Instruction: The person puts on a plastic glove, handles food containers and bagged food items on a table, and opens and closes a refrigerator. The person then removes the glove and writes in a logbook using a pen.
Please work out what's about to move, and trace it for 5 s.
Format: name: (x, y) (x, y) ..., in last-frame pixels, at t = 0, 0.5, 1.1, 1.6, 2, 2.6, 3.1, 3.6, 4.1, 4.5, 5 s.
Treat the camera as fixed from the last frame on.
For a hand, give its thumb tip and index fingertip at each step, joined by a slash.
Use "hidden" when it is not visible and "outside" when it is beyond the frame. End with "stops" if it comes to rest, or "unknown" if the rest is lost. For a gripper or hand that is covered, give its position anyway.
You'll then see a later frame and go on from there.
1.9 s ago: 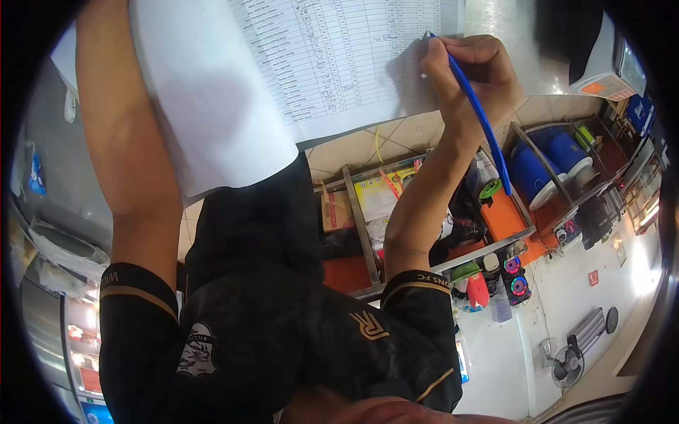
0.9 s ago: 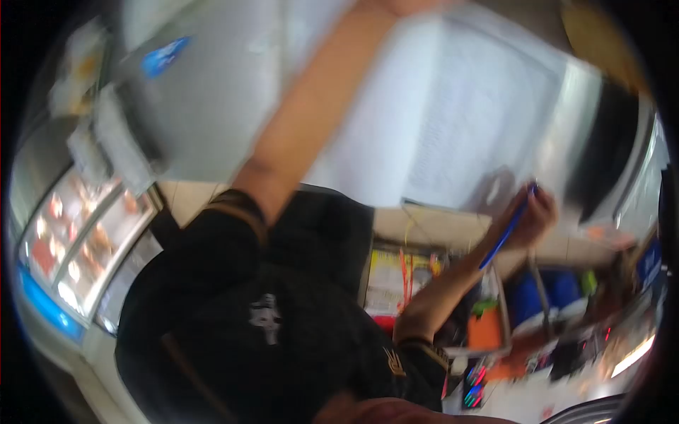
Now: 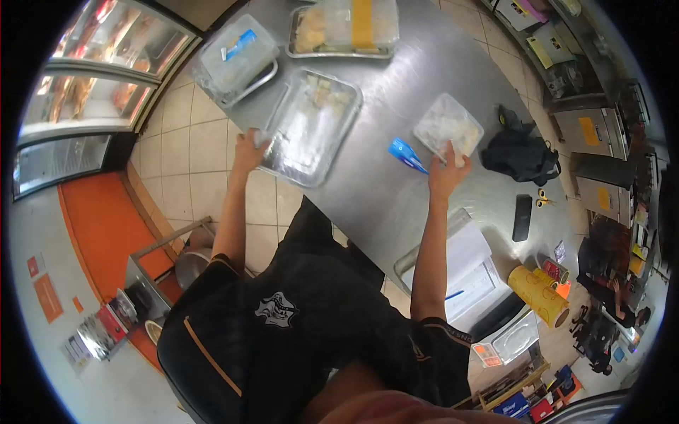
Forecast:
plastic-wrapped metal tray of skewers: (310, 127) (361, 148) (414, 149) stops
small translucent lidded container: (448, 128) (465, 91) stops
clear bag of yellow food pieces: (313, 30) (313, 30) (313, 30) (284, 35) (295, 131) (319, 124) (326, 122) stops
metal tray of square food slices: (334, 47) (334, 47) (334, 47) (334, 47) (334, 47) (334, 47) (334, 47) (334, 47) (334, 47) (334, 47) (322, 31)
left hand: (266, 140)/(256, 128) (320, 169)/(319, 150) (302, 135)/(302, 132) (260, 82)/(248, 69) (299, 120)/(308, 104) (295, 48)/(303, 52) outside unknown
right hand: (436, 156)/(449, 141) (402, 160)/(417, 154) (342, 63)/(366, 56) (300, 9)/(297, 9) (302, 95)/(313, 91) (337, 113)/(355, 107) (324, 144)/(337, 145) unknown

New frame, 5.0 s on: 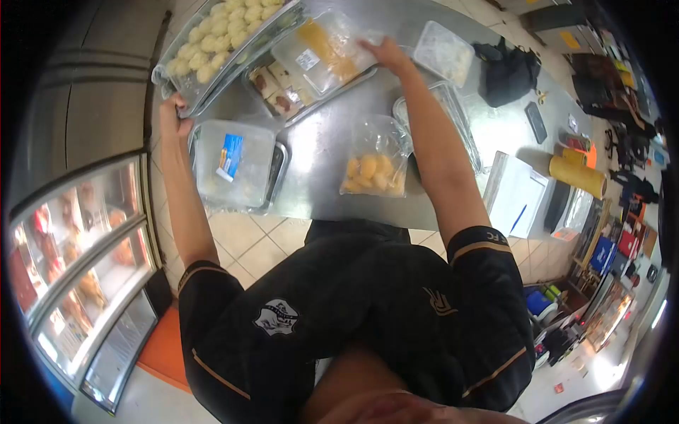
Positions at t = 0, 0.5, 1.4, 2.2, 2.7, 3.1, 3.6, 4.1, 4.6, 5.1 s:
plastic container with yellow tape: (324, 53) (323, 83) (321, 104) stops
metal tray of square food slices: (292, 85) (280, 92) (278, 110) stops
wrapped tray of pale round balls: (223, 42) outside (376, 8) hidden hidden hidden hidden hidden hidden hidden
left hand: (181, 99)/(178, 98) (297, 6)/(293, 4) (354, 37)/(352, 26) (340, 189)/(333, 185) (385, 222)/(388, 221) (427, 233)/(437, 228) (419, 238)/(420, 231) (369, 179)/(352, 159) (372, 174)/(345, 147) (368, 184)/(375, 167)
right hand: (355, 43)/(373, 41) (350, 98)/(370, 88) (420, 170)/(432, 159) (385, 210)/(379, 207) (425, 199)/(407, 176) (474, 211)/(450, 174) (457, 208)/(444, 180) (382, 179)/(382, 178) (383, 183)/(391, 176) (371, 188)/(374, 174)

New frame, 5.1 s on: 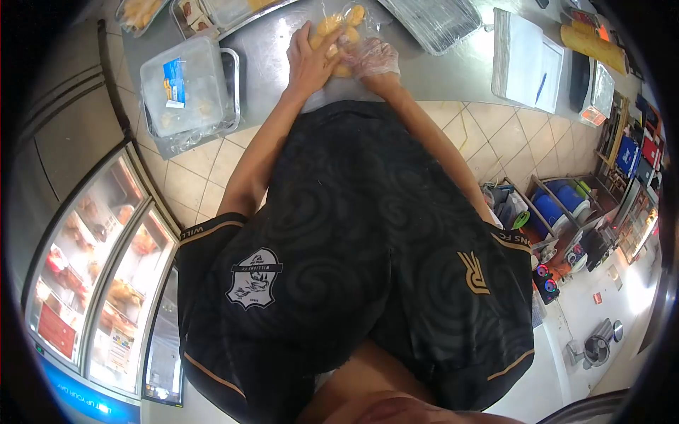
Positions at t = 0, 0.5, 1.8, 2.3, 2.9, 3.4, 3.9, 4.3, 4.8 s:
clear bag of yellow food pieces: (344, 38) (345, 40) (341, 41) (340, 41) (332, 39) stops
left hand: (342, 54)/(342, 30) (331, 45)/(325, 20) (302, 65)/(295, 45) (284, 77)/(279, 62) (266, 98)/(262, 86) (272, 114)/(273, 107) (271, 125)/(275, 120) (269, 136)/(273, 133) (266, 142)/(270, 139)
right hand: (348, 59)/(348, 44) (359, 38)/(358, 21) (373, 82)/(376, 68) (361, 81)/(360, 65) (348, 73)/(340, 66) (342, 67)/(340, 62) (326, 76)/(320, 63) (319, 81)/(316, 72) (334, 51)/(340, 31)

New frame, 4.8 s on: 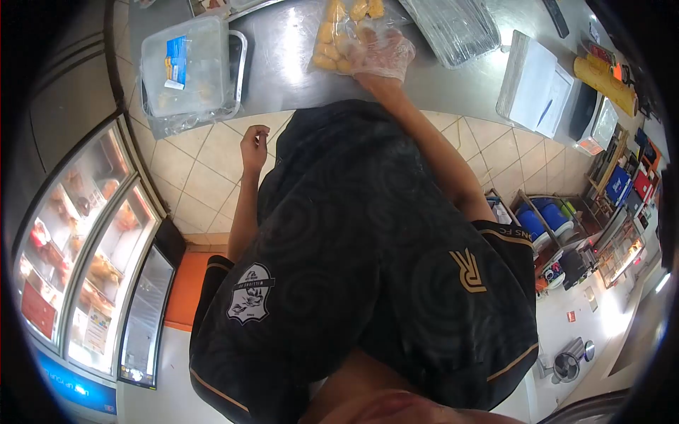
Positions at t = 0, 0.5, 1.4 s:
clear bag of yellow food pieces: (344, 35) (345, 33) (412, 43)
left hand: (263, 132)/(267, 130) (266, 129)/(270, 128) (431, 109)/(434, 93)
right hand: (348, 50)/(358, 31) (335, 32)/(347, 11) (424, 85)/(422, 71)

